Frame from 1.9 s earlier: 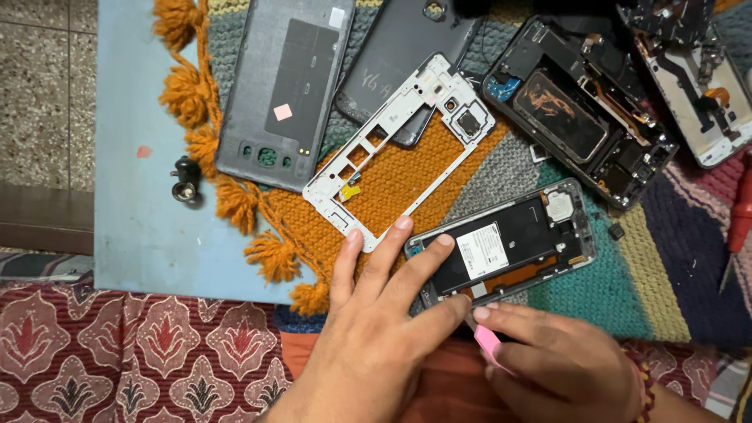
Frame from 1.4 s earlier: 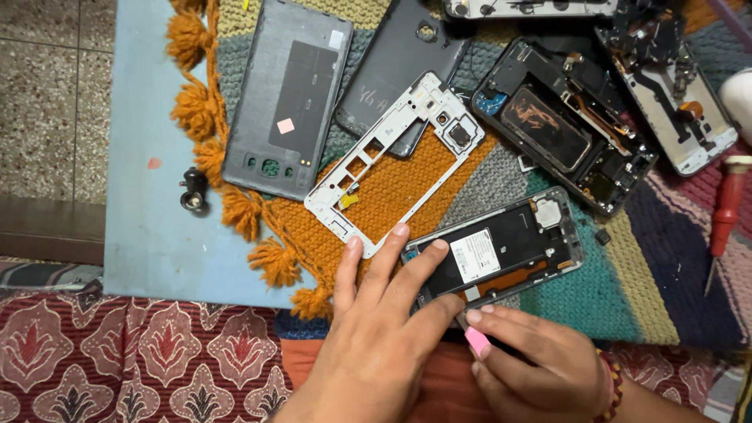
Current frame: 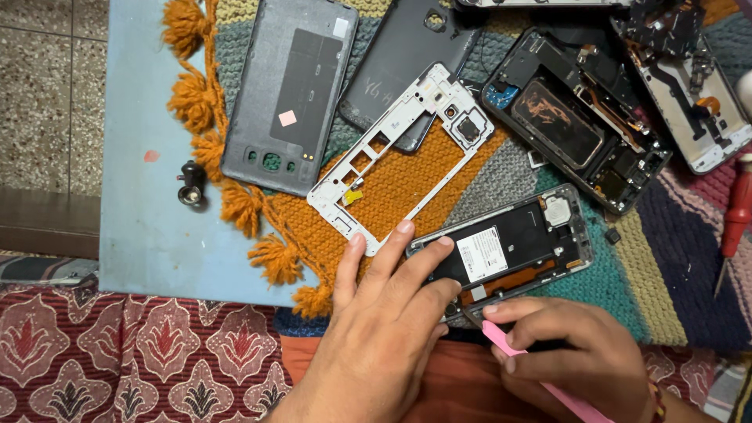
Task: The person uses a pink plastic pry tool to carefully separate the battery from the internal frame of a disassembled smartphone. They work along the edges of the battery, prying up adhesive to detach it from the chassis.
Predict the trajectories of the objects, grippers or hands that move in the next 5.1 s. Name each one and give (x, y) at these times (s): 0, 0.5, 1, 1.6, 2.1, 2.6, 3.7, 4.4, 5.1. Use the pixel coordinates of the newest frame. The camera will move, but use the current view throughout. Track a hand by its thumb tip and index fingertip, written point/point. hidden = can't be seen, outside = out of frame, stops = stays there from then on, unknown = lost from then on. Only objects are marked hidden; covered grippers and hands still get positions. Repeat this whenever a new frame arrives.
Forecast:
pink pry tool: (535, 374) (490, 369) outside (491, 396) (512, 395) (542, 395) outside (507, 391) (564, 417)
left hand: (438, 330)/(454, 290) (411, 330)/(442, 304) (394, 378)/(457, 324) (435, 368)/(448, 324) (450, 382)/(449, 327) (458, 372)/(454, 331) (457, 378)/(458, 331) (457, 379)/(458, 337) (456, 379)/(457, 344)
right hand: (495, 362)/(514, 366) (470, 372)/(481, 374) outside (462, 385)/(488, 401) (482, 383)/(490, 382) (501, 378)/(516, 395) (487, 387)/(517, 401) (482, 394)/(487, 394) (512, 370)/(536, 408)

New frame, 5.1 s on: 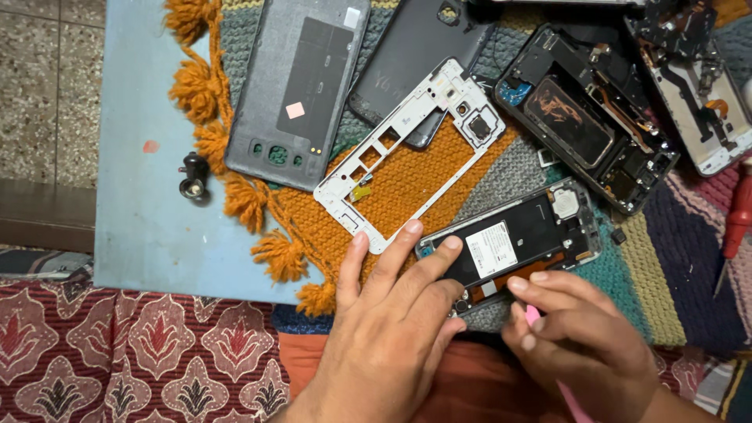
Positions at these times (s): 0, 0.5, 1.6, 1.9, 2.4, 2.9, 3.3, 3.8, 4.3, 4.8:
pink pry tool: (549, 358) (541, 369) (502, 351) (508, 354) (511, 353) (514, 353) (527, 374) (636, 413) (494, 350) (488, 338)
left hand: (456, 326)/(456, 295) (455, 330)/(457, 295) (458, 330)/(462, 295) (460, 333)/(461, 297) (459, 333)/(458, 301) (459, 332)/(462, 302) (455, 326)/(472, 302) (459, 326)/(474, 303) (457, 327)/(465, 285) (442, 339)/(455, 288)
right hand: (505, 322)/(525, 352) (485, 340)/(515, 345) (478, 347)/(483, 352) (486, 347)/(493, 342) (484, 344)/(493, 355) (483, 341)/(493, 348) (480, 333)/(492, 345) (553, 339)/(554, 326) (491, 319)/(497, 303) (486, 313)/(502, 306)

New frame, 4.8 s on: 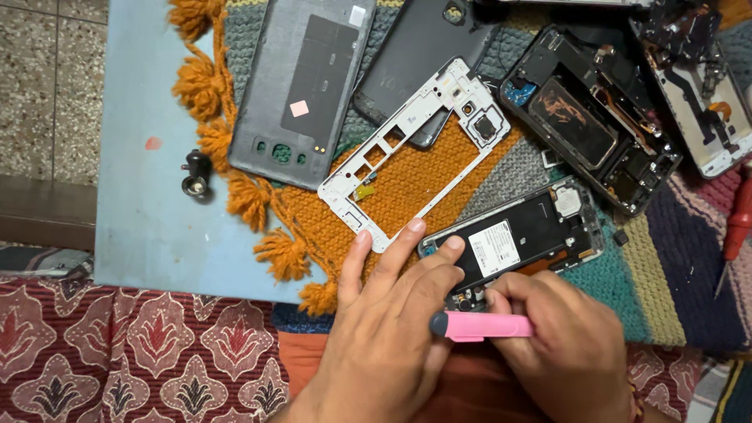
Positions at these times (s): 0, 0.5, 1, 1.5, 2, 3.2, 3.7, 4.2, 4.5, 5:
pink pry tool: (485, 325) (552, 299) (552, 318) (528, 326) (509, 309) (514, 314) (494, 337) (490, 345) (488, 352) (474, 353)
left hand: (440, 326)/(454, 274) (454, 323)/(452, 272) (455, 315)/(476, 286) (463, 321)/(491, 283) (458, 320)/(467, 256) (453, 324)/(462, 252) (453, 320)/(462, 251) (452, 323)/(457, 247) stops
right hand: (483, 301)/(500, 294) (539, 300)/(542, 279) (522, 302)/(523, 277) (509, 310)/(515, 263) (493, 305)/(510, 259) (517, 307)/(508, 271) (521, 316)/(503, 283) (541, 326)/(503, 279) (539, 327)/(492, 281) (527, 331)/(526, 307)

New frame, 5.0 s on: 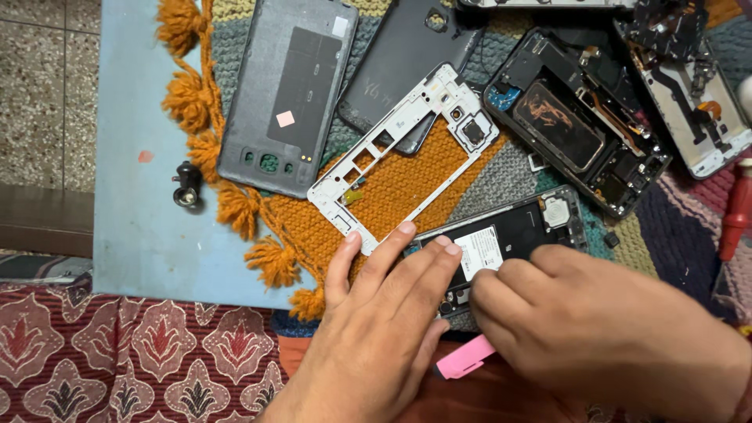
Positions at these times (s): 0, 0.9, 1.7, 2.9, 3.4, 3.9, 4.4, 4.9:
pink pry tool: (470, 356) (516, 348) (693, 326) (581, 374) (573, 374) (539, 381) (510, 377) (512, 374)
small amber tape scrap: hidden hidden (611, 275) (591, 220) stops
left hand: (441, 327)/(452, 252) (439, 327)/(451, 257) (432, 327)/(438, 254) (433, 335)/(446, 267) (435, 337)/(447, 270) (436, 337)/(448, 271) (443, 339)/(443, 268) (457, 352)/(449, 282)
right hand: (524, 334)/(522, 309) (568, 320)/(522, 273) (651, 315)/(642, 287) (526, 356)/(542, 361) (521, 360)/(538, 358) (515, 386)/(519, 372) (485, 371)/(498, 365) (483, 351)/(493, 360)

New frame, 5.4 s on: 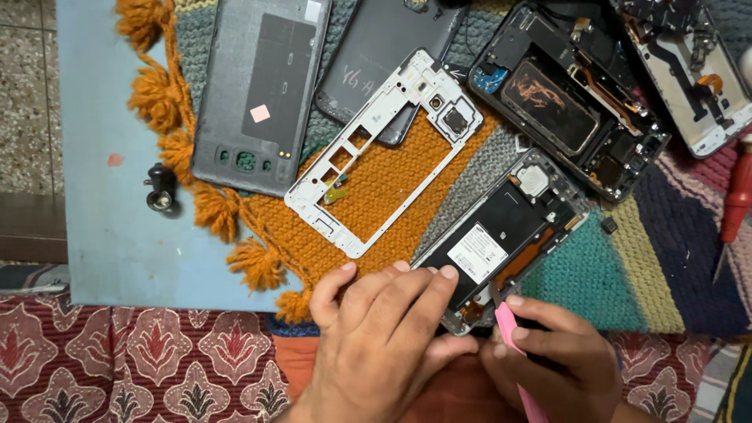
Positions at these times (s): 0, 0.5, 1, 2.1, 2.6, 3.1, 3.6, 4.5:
pink pry tool: (517, 364) (534, 368) (528, 367) (516, 358) (512, 363) (535, 378) (526, 376) (506, 360)
left hand: (471, 341)/(444, 274) (473, 342)/(446, 273) (471, 343)/(446, 274) (467, 330)/(447, 280) (446, 336)/(434, 280) stops
right hand: (483, 336)/(494, 346) (512, 358)/(534, 348) (500, 355)/(511, 360) (493, 352)/(487, 344) (509, 377)/(500, 357) (516, 375)/(525, 358) (507, 376)/(514, 369) (483, 353)/(485, 345)

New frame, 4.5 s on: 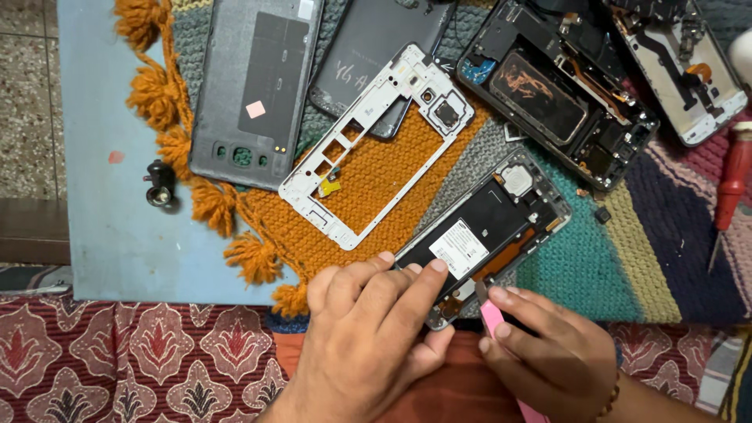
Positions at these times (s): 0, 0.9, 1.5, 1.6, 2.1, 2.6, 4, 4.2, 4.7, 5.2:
pink pry tool: (506, 352) (553, 359) (561, 358) (549, 364) (552, 363) (562, 364) (529, 365) (546, 371) (525, 371) (504, 375)
left hand: (446, 329)/(440, 263) (448, 318)/(464, 295) (443, 320)/(459, 295) (443, 318)/(459, 295) (442, 323)/(471, 291) (444, 323)/(473, 284) (440, 327)/(470, 291) (439, 327)/(472, 287) (439, 322)/(467, 283) (431, 314)/(447, 275)
right hand: (484, 346)/(485, 338) (518, 346)/(535, 343) (524, 359)/(531, 348) (520, 368)/(527, 357) (516, 355)/(525, 351) (532, 364)/(535, 353) (507, 360)/(514, 355) (515, 357)/(527, 355) (488, 302)/(497, 278) (483, 304)/(489, 278)

